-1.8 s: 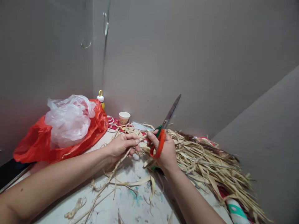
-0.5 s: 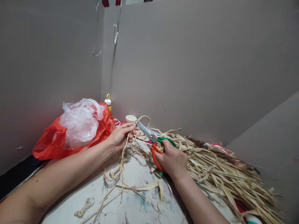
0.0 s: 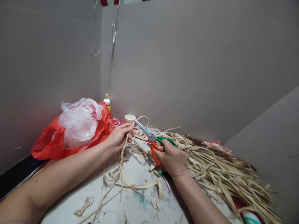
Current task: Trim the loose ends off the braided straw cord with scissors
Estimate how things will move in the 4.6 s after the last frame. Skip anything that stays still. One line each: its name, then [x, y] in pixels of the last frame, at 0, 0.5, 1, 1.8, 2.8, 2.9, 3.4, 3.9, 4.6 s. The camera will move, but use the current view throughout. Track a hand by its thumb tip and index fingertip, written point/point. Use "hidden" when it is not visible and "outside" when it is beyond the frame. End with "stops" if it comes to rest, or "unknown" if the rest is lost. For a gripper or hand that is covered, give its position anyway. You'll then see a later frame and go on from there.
scissors with orange and green handles: [152, 138] [177, 130] [175, 129] [189, 125] [161, 133] [153, 137] [150, 138] stops
braided straw cord: [127, 137] [131, 141] [141, 151] [152, 152] [131, 139] [129, 136] stops
left hand: [134, 128]/[135, 126] [138, 133]/[139, 131] [149, 145]/[152, 142] [153, 158]/[152, 158] [139, 133]/[141, 132] [136, 130]/[138, 129] [134, 126]/[132, 129] [134, 126]/[133, 127] [134, 126]/[133, 125]
right hand: [152, 144]/[161, 145] [162, 135]/[166, 140] [157, 134]/[161, 137] [164, 132]/[172, 133] [153, 141]/[158, 144] [148, 145]/[154, 145] [147, 145]/[157, 145] [147, 146]/[157, 145] [146, 146]/[156, 147]

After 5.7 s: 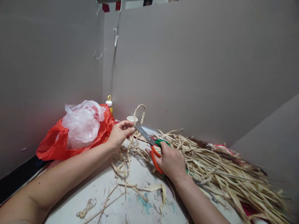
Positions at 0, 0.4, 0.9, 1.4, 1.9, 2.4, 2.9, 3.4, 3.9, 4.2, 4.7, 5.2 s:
scissors with orange and green handles: [151, 141] [152, 141] [155, 141] [153, 141] [152, 141] [156, 142] [154, 143] [153, 143] [155, 142] [155, 142] [154, 142] [159, 140]
left hand: [137, 129]/[134, 126] [137, 130]/[135, 127] [137, 130]/[136, 127] [139, 133]/[137, 128] [140, 133]/[137, 129] [139, 132]/[137, 127] [139, 132]/[138, 125] stops

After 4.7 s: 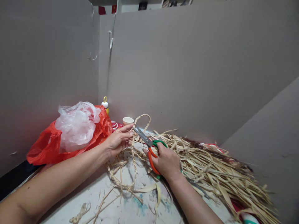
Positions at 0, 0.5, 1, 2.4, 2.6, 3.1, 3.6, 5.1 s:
scissors with orange and green handles: [149, 142] [154, 140] [149, 142] [165, 131] [170, 130] [183, 125] [180, 126] [157, 138]
braided straw cord: [133, 138] [132, 137] [132, 137] [145, 145] [145, 147] [149, 152] [146, 155] [127, 137]
left hand: [134, 135]/[135, 125] [134, 135]/[135, 125] [136, 134]/[135, 126] [141, 152]/[149, 143] [143, 152]/[151, 145] [149, 150]/[152, 151] [149, 156]/[151, 154] [133, 132]/[132, 132]
right hand: [149, 149]/[155, 149] [151, 147]/[158, 149] [149, 149]/[155, 149] [151, 139]/[154, 139] [152, 139]/[156, 138] [160, 137]/[163, 134] [159, 139]/[161, 135] [149, 145]/[154, 147]

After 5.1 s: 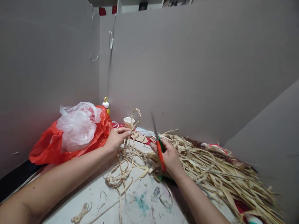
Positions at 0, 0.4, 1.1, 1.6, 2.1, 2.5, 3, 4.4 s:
scissors with orange and green handles: [158, 138] [149, 142] [149, 143] [148, 143] [148, 144] [147, 144] [167, 134] [172, 129]
braided straw cord: [128, 137] [127, 137] [128, 136] [128, 137] [129, 138] [129, 136] [132, 138] [145, 147]
left hand: [134, 132]/[132, 132] [132, 130]/[131, 129] [132, 131]/[133, 129] [131, 131]/[132, 131] [132, 131]/[132, 131] [132, 131]/[131, 131] [138, 135]/[137, 132] [147, 148]/[148, 152]
right hand: [150, 145]/[155, 147] [149, 150]/[154, 148] [148, 151]/[154, 148] [147, 151]/[155, 148] [146, 152]/[155, 148] [146, 152]/[154, 152] [156, 140]/[159, 147] [155, 137]/[157, 140]

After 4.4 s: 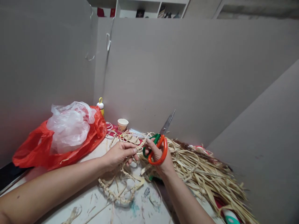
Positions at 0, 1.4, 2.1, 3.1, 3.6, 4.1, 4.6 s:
scissors with orange and green handles: [163, 131] [141, 145] [142, 146] [140, 146] [140, 146] [139, 148] [149, 138]
braided straw cord: [137, 148] [118, 141] [121, 145] [122, 144] [122, 145] [122, 145] [126, 145]
left hand: [140, 150]/[140, 153] [119, 135]/[119, 140] [122, 139]/[120, 141] [121, 138]/[121, 140] [121, 140]/[122, 142] [122, 140]/[122, 141] [125, 142]/[125, 144]
right hand: [148, 139]/[149, 142] [141, 153]/[148, 151] [142, 153]/[150, 151] [142, 153]/[149, 149] [141, 154]/[148, 150] [140, 155]/[148, 156] [142, 146]/[146, 148]

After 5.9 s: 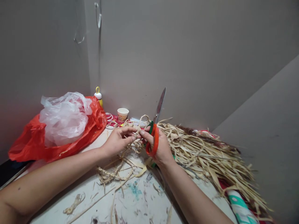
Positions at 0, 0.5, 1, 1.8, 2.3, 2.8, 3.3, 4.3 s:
scissors with orange and green handles: [156, 120] [148, 128] [143, 132] [143, 133] [143, 133] [155, 124] [164, 119] [148, 130]
braided straw cord: [135, 136] [126, 131] [124, 128] [122, 130] [121, 131] [126, 131] [134, 141] [123, 124]
left hand: [138, 139]/[140, 133] [130, 127]/[129, 120] [127, 123]/[126, 118] [126, 125]/[126, 118] [126, 124]/[126, 119] [130, 129]/[132, 122] [140, 138]/[140, 138] [127, 122]/[125, 120]
right hand: [140, 132]/[145, 130] [141, 136]/[147, 137] [142, 140]/[146, 137] [142, 140]/[149, 140] [142, 140]/[149, 140] [145, 130]/[149, 133] [144, 129]/[148, 129] [144, 137]/[151, 138]

